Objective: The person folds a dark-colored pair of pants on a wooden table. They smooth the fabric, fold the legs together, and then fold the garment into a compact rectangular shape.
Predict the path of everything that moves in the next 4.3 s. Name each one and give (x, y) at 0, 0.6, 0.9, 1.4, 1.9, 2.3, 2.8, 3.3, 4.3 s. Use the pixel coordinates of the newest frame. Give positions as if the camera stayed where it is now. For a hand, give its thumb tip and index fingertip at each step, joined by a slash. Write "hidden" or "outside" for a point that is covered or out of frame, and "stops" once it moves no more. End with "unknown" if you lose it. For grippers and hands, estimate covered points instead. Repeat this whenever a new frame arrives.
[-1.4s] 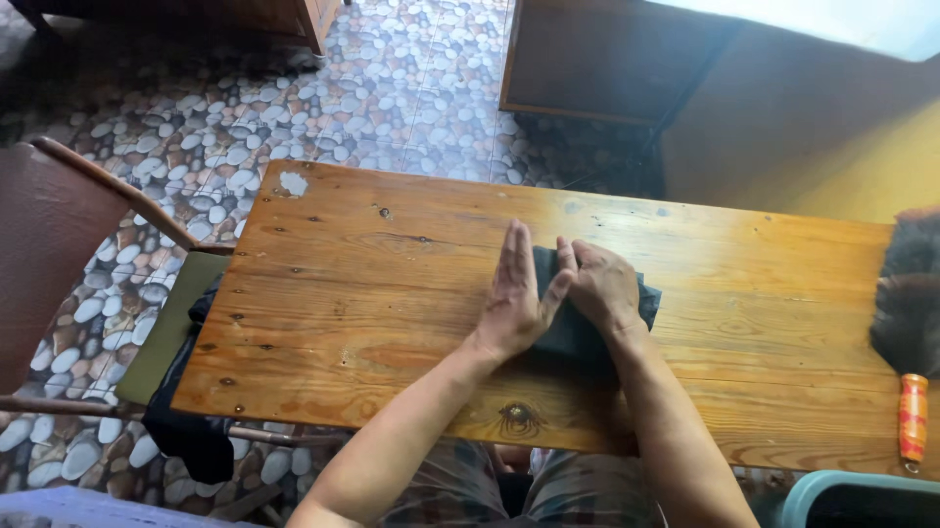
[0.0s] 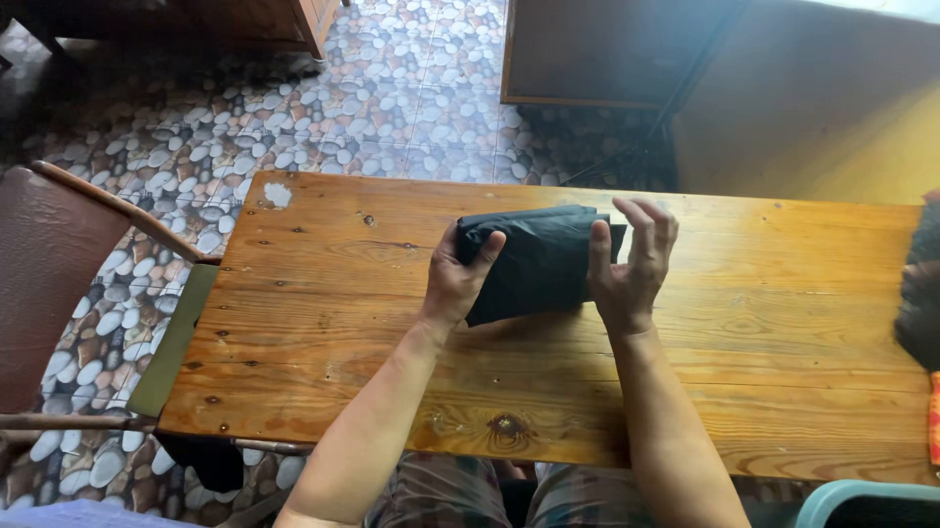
dark folded pants: (536, 265) (545, 276) (541, 283) (553, 296) (553, 306) (601, 265) (591, 261) stops
left hand: (506, 232)/(490, 239) (526, 253)/(507, 251) (526, 249)/(505, 251) (517, 256)/(516, 277) (524, 261)/(517, 284) (555, 315)/(531, 235) (570, 309)/(538, 283) (562, 296)/(549, 266) (582, 306)/(565, 283)
right hand: (596, 222)/(615, 198) (563, 242)/(585, 245) (563, 232)/(567, 205) (539, 250)/(544, 240) (539, 260)/(549, 259) (682, 214)/(647, 245) (672, 215)/(636, 246) stops

